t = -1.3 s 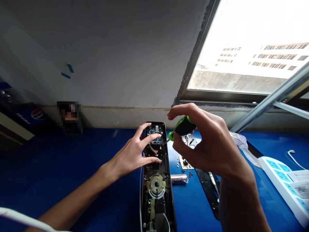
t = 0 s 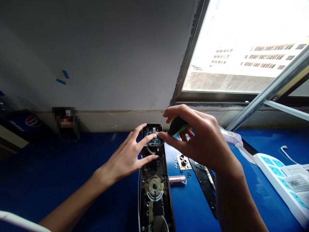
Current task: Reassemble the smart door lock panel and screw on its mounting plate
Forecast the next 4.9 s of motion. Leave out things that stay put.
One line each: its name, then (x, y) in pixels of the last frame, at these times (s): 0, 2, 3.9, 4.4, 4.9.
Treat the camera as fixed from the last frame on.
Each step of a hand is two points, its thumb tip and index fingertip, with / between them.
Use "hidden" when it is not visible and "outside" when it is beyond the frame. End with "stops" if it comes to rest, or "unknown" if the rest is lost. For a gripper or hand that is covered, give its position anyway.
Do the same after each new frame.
green and black screwdriver: (176, 127) (213, 139) (153, 143) (151, 150) (157, 146)
left hand: (156, 156)/(157, 136) (180, 155)/(181, 163) (149, 173)/(147, 160) unknown
right hand: (168, 133)/(163, 119) (209, 142)/(199, 127) (147, 144)/(144, 142) (143, 148)/(132, 146) (147, 148)/(146, 144)

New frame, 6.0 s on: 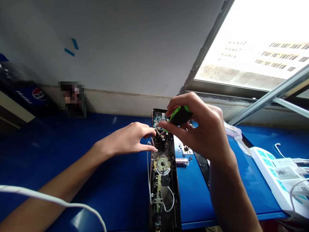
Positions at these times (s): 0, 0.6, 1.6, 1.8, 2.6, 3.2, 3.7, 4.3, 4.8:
green and black screwdriver: (178, 118) (175, 120) (179, 117) (178, 117) (220, 116) (248, 119) (256, 120) (255, 121) (236, 122)
right hand: (168, 125)/(167, 111) (170, 126)/(164, 109) (172, 124)/(165, 105) (171, 123)/(167, 106) (210, 124)/(203, 101) (234, 125)/(226, 106) (238, 125)/(231, 106) (238, 127)/(229, 107) (220, 126)/(214, 109)

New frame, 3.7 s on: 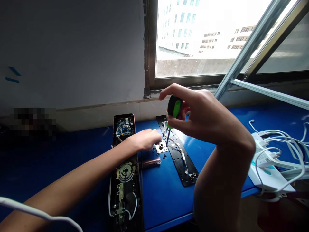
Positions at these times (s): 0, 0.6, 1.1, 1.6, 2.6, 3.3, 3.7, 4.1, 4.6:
green and black screwdriver: (173, 112) (172, 114) (157, 118) (136, 125) (132, 134) (142, 171) stops
smart door lock panel: (127, 173) (127, 173) (127, 173) (127, 179) (124, 171) (121, 170) stops
black plastic bracket: (120, 152) (120, 152) (120, 152) (120, 152) (120, 152) (120, 152) (120, 152) (118, 141) (116, 141)
left hand: (151, 148)/(154, 148) (155, 143)/(160, 143) (145, 140)/(147, 138) (143, 181)/(144, 168) (136, 169)/(136, 158) (123, 151)/(126, 149) (116, 144)/(121, 143) (111, 139)/(118, 135) (112, 137)/(116, 135)
right hand: (174, 118)/(160, 102) (172, 120)/(159, 103) (158, 123)/(148, 109) (139, 130)/(134, 122) (135, 135)/(133, 132) (141, 160)/(139, 157) (139, 144)/(140, 144) (124, 139)/(128, 143) (124, 139)/(126, 144)

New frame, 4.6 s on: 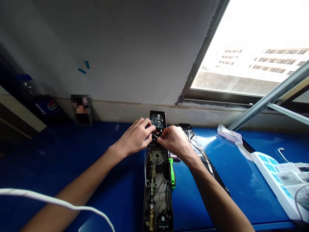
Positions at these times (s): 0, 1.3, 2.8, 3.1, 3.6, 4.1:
black plastic bracket: (156, 139) (195, 165) (194, 173) stops
small square copper-colored part: hidden (158, 135) (157, 134) (159, 134) (162, 135) (172, 134)
left hand: (150, 134)/(153, 133) (186, 161)/(186, 163) (151, 129)/(158, 128) (150, 128)/(156, 128) (151, 129)/(157, 131) (157, 128)/(159, 130)
right hand: (161, 139)/(163, 143) (201, 163)/(202, 168) (162, 135)/(159, 137) (161, 135)/(158, 138) (166, 136)/(165, 137) (174, 134)/(172, 133)

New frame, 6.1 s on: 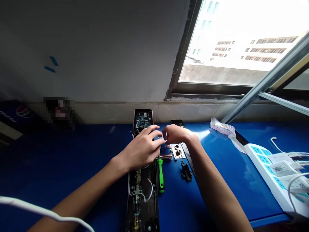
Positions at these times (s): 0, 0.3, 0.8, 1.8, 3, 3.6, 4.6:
green and black screwdriver: (161, 173) (161, 173) (161, 173) (162, 176) (175, 134) (168, 111) (162, 105)
smart door lock panel: (143, 170) (142, 170) (142, 170) (138, 172) (136, 175) (142, 182) (144, 180)
left hand: (160, 146)/(164, 145) (155, 141)/(155, 124) (154, 144)/(156, 123) (152, 144)/(150, 123) (154, 151)/(149, 117) (160, 159)/(149, 119) (148, 151)/(151, 125)
right hand: (162, 144)/(163, 140) (156, 152)/(158, 150) (151, 151)/(153, 147) (149, 165)/(152, 162) (176, 139)/(164, 129) (163, 115)/(168, 97) (156, 106)/(161, 91)

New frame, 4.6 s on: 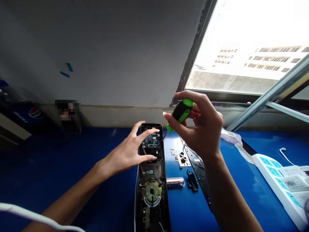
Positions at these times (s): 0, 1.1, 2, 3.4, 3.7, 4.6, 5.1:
green and black screwdriver: (179, 115) (180, 118) (180, 124) (181, 122) (183, 121) (181, 121) (209, 116)
left hand: (156, 157)/(158, 131) (157, 158)/(158, 138) (160, 154)/(158, 138) (159, 154)/(158, 133) (158, 152)/(159, 133) (158, 151)/(160, 135) (156, 142)/(159, 140)
right hand: (169, 115)/(175, 100) (166, 117)/(174, 106) (172, 128)/(169, 116) (174, 127)/(170, 110) (175, 126)/(172, 108) (175, 124)/(173, 113) (194, 118)/(209, 105)

